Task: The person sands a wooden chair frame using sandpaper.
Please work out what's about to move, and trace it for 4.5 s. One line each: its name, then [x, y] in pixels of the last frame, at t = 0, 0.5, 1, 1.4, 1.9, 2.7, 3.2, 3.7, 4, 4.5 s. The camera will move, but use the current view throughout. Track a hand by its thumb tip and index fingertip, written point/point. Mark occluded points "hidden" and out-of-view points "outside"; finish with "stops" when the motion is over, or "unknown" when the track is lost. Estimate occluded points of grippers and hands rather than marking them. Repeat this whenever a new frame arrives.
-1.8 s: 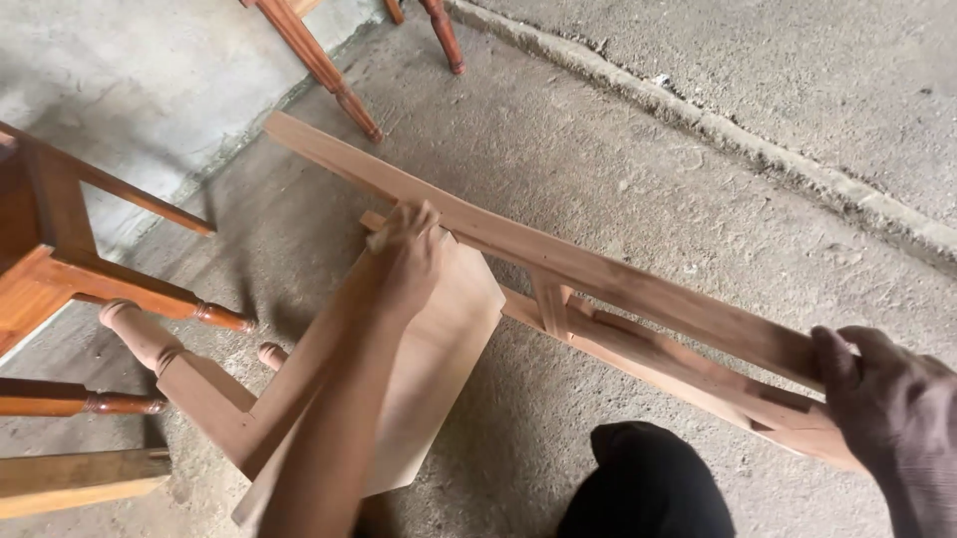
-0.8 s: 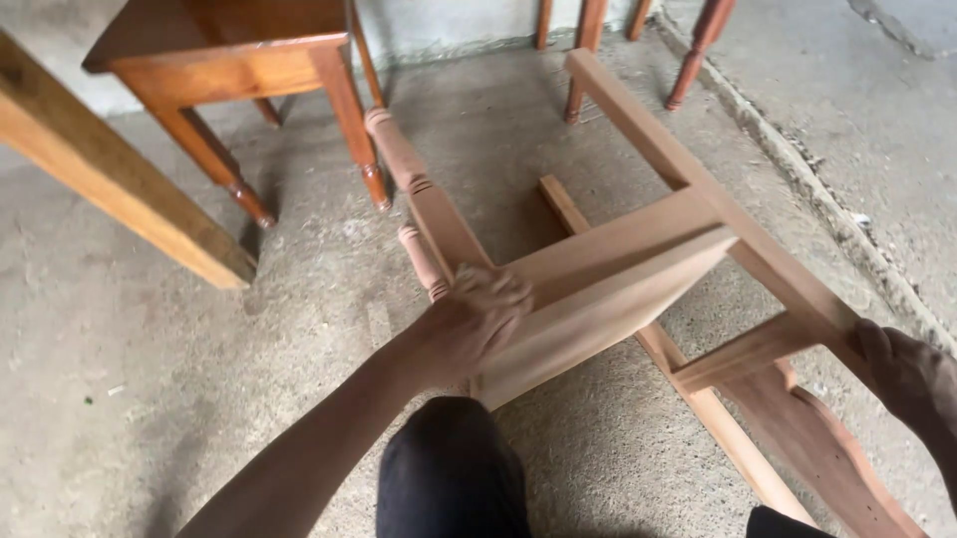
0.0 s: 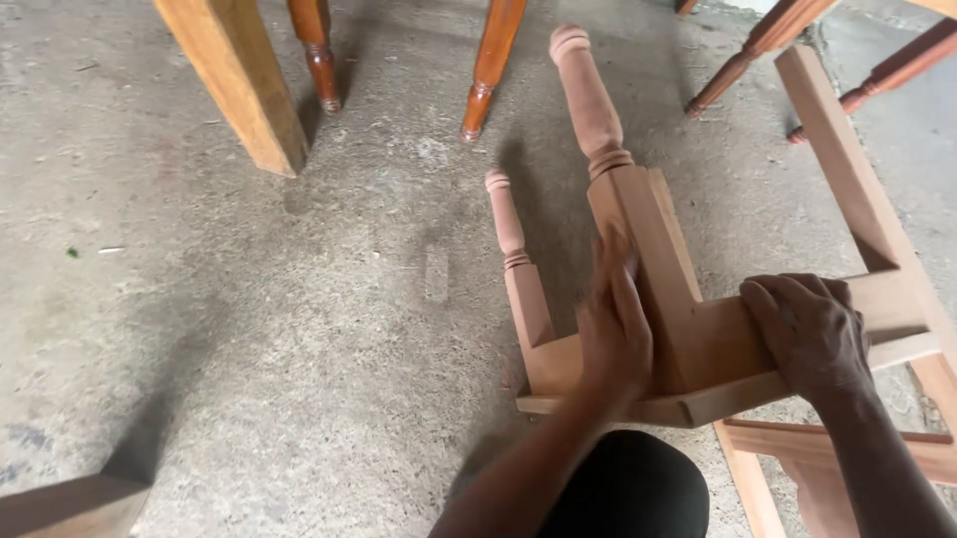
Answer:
folded piece of sandpaper: [613, 262] [593, 181] [639, 249] [638, 203] [678, 306] [886, 408] outside outside outside outside
left hand: [620, 264]/[614, 222] [593, 208]/[592, 177] [646, 265]/[663, 230] [643, 231]/[665, 190] [667, 294]/[706, 268] [833, 347]/[850, 335] [736, 287]/[683, 259] [769, 316]/[702, 278] [760, 311]/[700, 280] [757, 309]/[700, 282]
right hand: [756, 301]/[746, 288] [755, 309]/[741, 291] [751, 316]/[739, 296] [742, 302]/[740, 292] [743, 300]/[749, 295] outside/[898, 381] outside outside outside outside

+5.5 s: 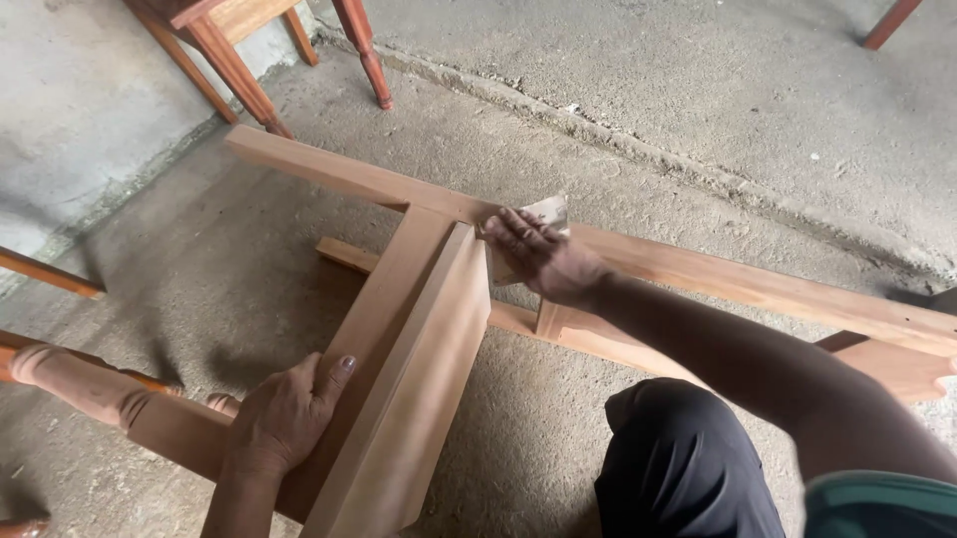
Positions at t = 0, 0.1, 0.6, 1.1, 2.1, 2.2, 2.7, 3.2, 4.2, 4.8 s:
folded piece of sandpaper: [526, 236] [571, 245] [544, 240] [520, 235] [609, 251] [663, 271] [601, 258] [591, 254] [521, 238] [642, 262]
left hand: [349, 358]/[318, 364] [351, 358]/[319, 363] [351, 354]/[325, 371] [348, 358]/[324, 369] [349, 358]/[322, 367] [353, 355]/[329, 378] stops
right hand: [543, 256]/[512, 234] [569, 251]/[532, 238] [534, 256]/[506, 238] [528, 250]/[499, 226] [594, 284]/[567, 250] [650, 293]/[624, 260] [591, 278]/[544, 246] [570, 272]/[537, 241] [539, 246]/[498, 238] [640, 282]/[604, 270]

